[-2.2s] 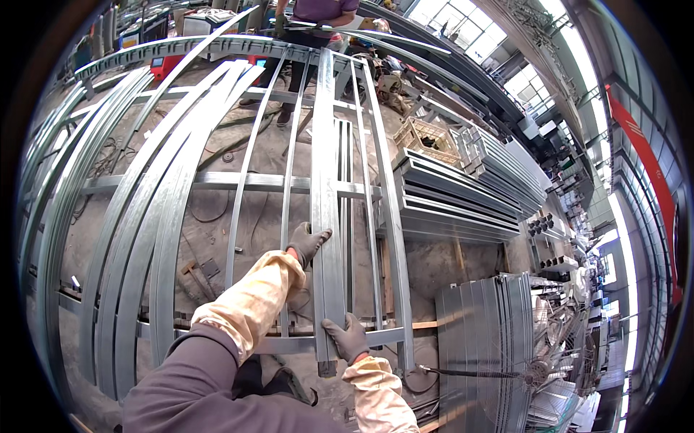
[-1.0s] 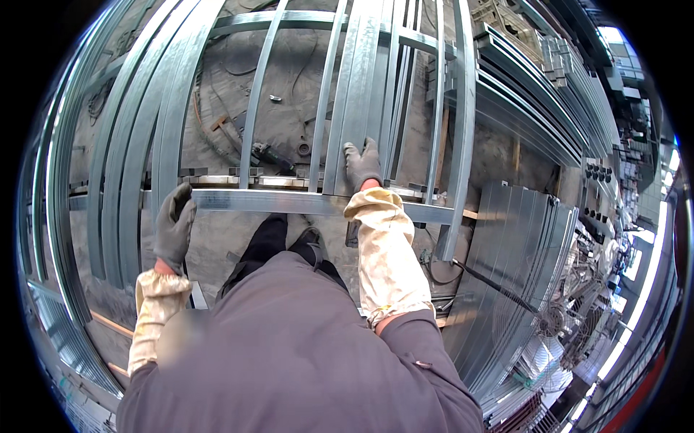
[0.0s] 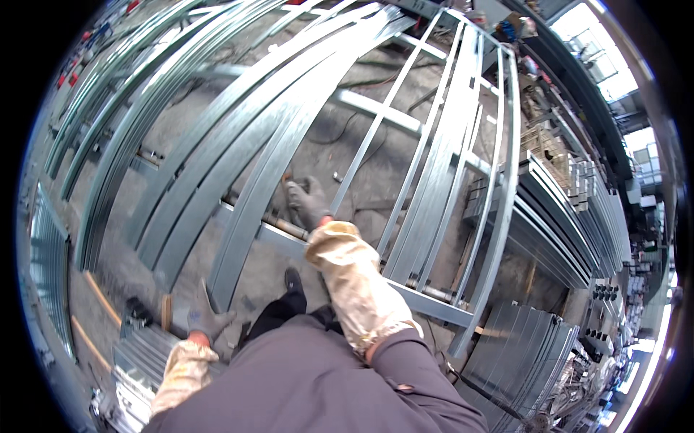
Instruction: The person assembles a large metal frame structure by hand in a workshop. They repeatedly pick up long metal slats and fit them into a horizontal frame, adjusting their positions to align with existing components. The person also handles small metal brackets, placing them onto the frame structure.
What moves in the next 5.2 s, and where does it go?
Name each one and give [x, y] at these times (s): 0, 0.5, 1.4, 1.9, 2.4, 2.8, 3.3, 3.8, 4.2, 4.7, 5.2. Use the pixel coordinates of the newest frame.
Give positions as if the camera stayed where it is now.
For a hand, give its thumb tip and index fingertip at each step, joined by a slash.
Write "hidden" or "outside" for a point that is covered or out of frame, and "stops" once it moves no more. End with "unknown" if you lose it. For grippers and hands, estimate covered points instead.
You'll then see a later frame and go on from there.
long galvanized steel slat: [304, 114] [344, 101] [417, 124] [413, 129] [409, 135] [420, 115] stops
long galvanized steel slat: [233, 95] [233, 95] [233, 95] [233, 95] [233, 95] [233, 95] [233, 95] [236, 84] [286, 96] [381, 92] [385, 95]
left hand: [232, 315]/[200, 278] [242, 315]/[212, 272] [360, 260]/[359, 224] [295, 253]/[289, 228] [351, 256]/[354, 217] [348, 251]/[356, 217] [150, 213]/[135, 207] [147, 233]/[144, 230] [183, 284]/[178, 280] [298, 207]/[286, 213] [320, 208]/[304, 210]
right hand: [287, 182]/[294, 178] [301, 156]/[304, 167] [406, 130]/[418, 143] unknown

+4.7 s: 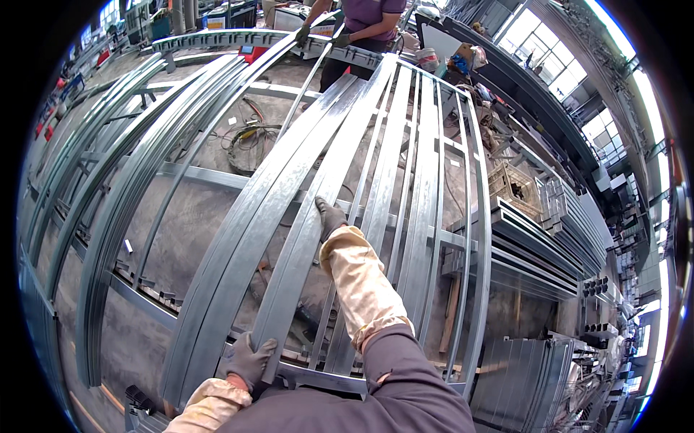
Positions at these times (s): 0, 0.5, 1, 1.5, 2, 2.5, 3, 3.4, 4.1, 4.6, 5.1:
long galvanized steel slat: [325, 189] [329, 190] [326, 207] [318, 201] stops
long galvanized steel slat: [266, 179] [266, 179] [266, 179] [236, 197] [272, 194] [382, 217] [410, 223] [451, 251] [435, 266] [442, 220] [442, 220]
long galvanized steel slat: [286, 186] [286, 186] [286, 186] [286, 186] [286, 186] [286, 186] [286, 186] [286, 186] [286, 186] [257, 209] [255, 202]
left hand: [274, 342]/[263, 345] [293, 334]/[278, 334] [214, 338]/[196, 316] [158, 369]/[157, 373] [185, 397]/[181, 387] [327, 359]/[318, 362] [391, 372]/[385, 372] [437, 381]/[417, 385] [373, 360]/[370, 356] [197, 388]/[176, 373] [187, 412]/[175, 393]
right hand: [318, 197]/[320, 201] [320, 198]/[329, 203] [308, 258]/[322, 252] [214, 261]/[226, 256] [227, 258]/[226, 262] [394, 201]/[390, 208] [414, 215]/[409, 221] [447, 285]/[446, 284] [438, 299]/[446, 295] [392, 285]/[401, 274] [225, 255]/[235, 257]

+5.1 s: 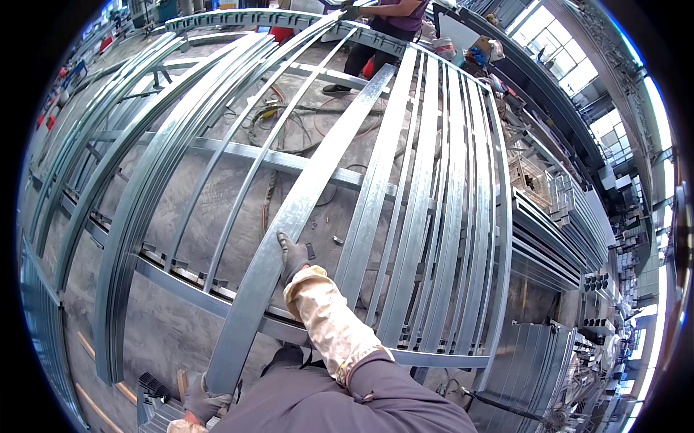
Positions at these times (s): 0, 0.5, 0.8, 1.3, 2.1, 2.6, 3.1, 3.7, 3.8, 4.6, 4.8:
long galvanized steel slat: [376, 182] [376, 182] [376, 182] [376, 182] [376, 182] [378, 201] [378, 206] [375, 177] stops
long galvanized steel slat: [314, 179] [325, 161] [340, 158] [330, 186] [323, 203] [337, 166] stops
long galvanized steel slat: hidden hidden hidden hidden hidden hidden hidden [144, 182] [144, 182] [146, 155] [167, 148]
left hand: [233, 397]/[217, 377] [276, 318]/[263, 302] [305, 309]/[289, 294] [268, 323]/[252, 296] [257, 325]/[245, 299] [268, 325]/[269, 302] [295, 328]/[299, 307] [158, 344]/[144, 331] [145, 346]/[128, 334] [137, 374]/[110, 351] [136, 357]/[110, 317]
right hand: [279, 230]/[286, 233] [322, 159]/[328, 166] [335, 154]/[338, 166] [334, 158]/[352, 168] [319, 188]/[330, 205] [361, 250]/[387, 244] [356, 255]/[369, 263] [345, 252]/[365, 236] [336, 247]/[355, 230] [134, 231]/[142, 230] [159, 195]/[167, 197]

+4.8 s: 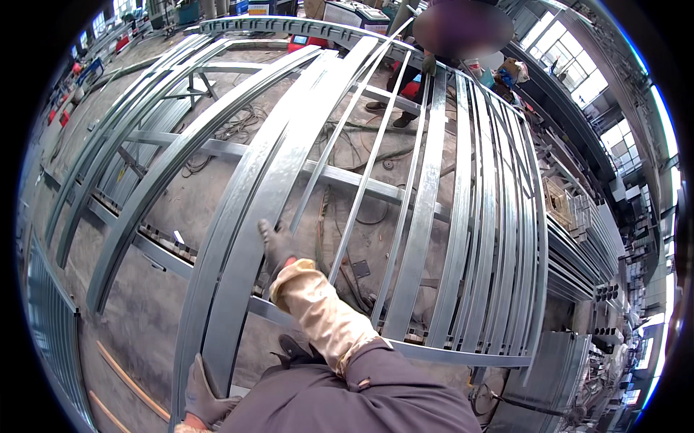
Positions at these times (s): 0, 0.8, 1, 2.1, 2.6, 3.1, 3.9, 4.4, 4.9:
long galvanized steel slat: [285, 168] [366, 158] [359, 157] [339, 182] [334, 180] [346, 177] [337, 158] stops
long galvanized steel slat: [247, 168] [247, 168] [247, 168] [247, 168] [247, 168] [247, 168] [272, 173] [356, 176] [387, 187]
left hand: [239, 396]/[199, 354] [328, 303]/[305, 266] [326, 302]/[302, 267] [285, 317]/[273, 293] [280, 317]/[270, 294] [248, 324]/[238, 300] [224, 401]/[189, 376] [310, 342]/[277, 300] [370, 322]/[343, 288]
right hand: [266, 218]/[270, 219] [356, 167]/[358, 171] [350, 167]/[353, 173] [332, 182]/[368, 174] [334, 179]/[364, 178] [339, 175]/[363, 179] [237, 245]/[238, 252] [359, 177]/[360, 182] [393, 177]/[395, 178]

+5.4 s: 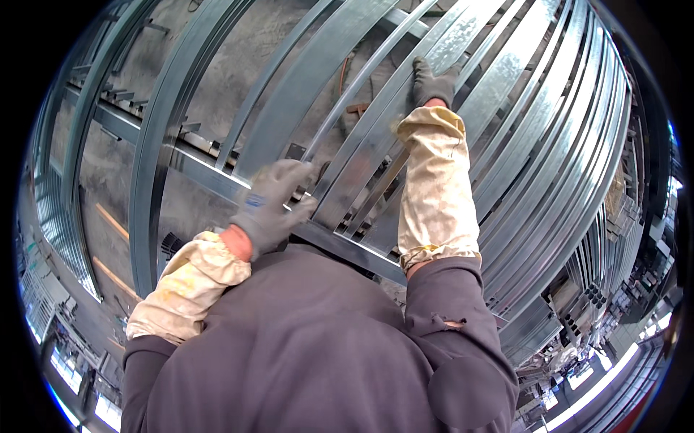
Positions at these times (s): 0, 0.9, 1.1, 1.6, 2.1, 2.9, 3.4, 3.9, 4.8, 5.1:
long galvanized steel slat: [428, 60] outside stops
stack of galvanized steel slats: [108, 54] [108, 54] [108, 54] [119, 26] hidden hidden hidden hidden hidden hidden
bundle of galvanized steel slats: [201, 38] [201, 38] [201, 38] [201, 38] [201, 38] outside outside hidden [121, 44] [121, 44]
left hand: [306, 202]/[305, 164] [115, 192]/[99, 177] [86, 182]/[63, 178] [87, 185]/[70, 171] [85, 191]/[67, 182] [150, 269]/[144, 243] [147, 274]/[134, 253] [113, 278]/[97, 256] [118, 257]/[98, 241] [106, 238]/[91, 210]
right hand: [414, 56]/[460, 66] [409, 42]/[439, 41] [189, 4]/outside [128, 28]/[167, 11] [86, 67]/[102, 46] [233, 20]/[243, 20] [173, 38]/[173, 44] [131, 34]/[138, 40] [123, 75]/[131, 72] outside

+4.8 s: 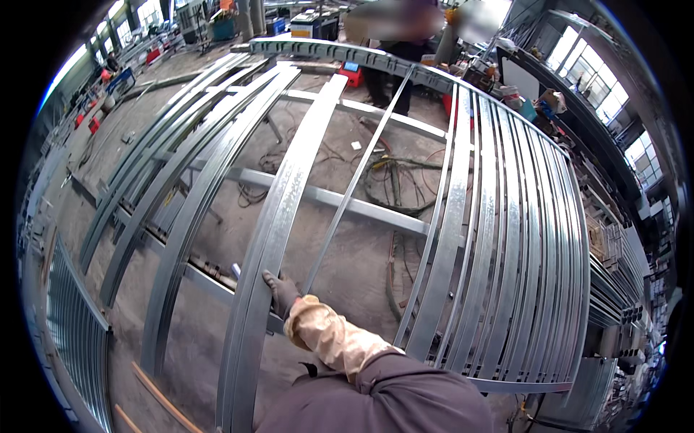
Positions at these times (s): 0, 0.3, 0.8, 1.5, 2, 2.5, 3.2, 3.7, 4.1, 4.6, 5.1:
long galvanized steel slat: [291, 186] [324, 193] [367, 195] [367, 229] [381, 230] [375, 231] [369, 229] [366, 205] stops
long galvanized steel slat: hidden [255, 242] [255, 242] [255, 242] [255, 242] [255, 242] [255, 242] [255, 242] [259, 202] [307, 179] [329, 179]
left hand: outside/[214, 421] [253, 420]/[223, 392] [344, 341]/[321, 317] [311, 336]/[294, 313] [250, 356]/[231, 333] [259, 355]/[248, 332] [291, 339]/[285, 318] [244, 389]/[210, 365] [236, 418]/[206, 396] [254, 363]/[222, 324] [297, 303]/[269, 268]
right hand: [255, 275]/[256, 274] [311, 215]/[313, 217] [380, 172]/[382, 180] [354, 269]/[350, 279] [361, 260]/[360, 271] [349, 257]/[354, 268] [339, 259]/[344, 261] [330, 260]/[341, 254] [239, 284]/[243, 292] [303, 192]/[308, 198] [335, 165]/[339, 173]

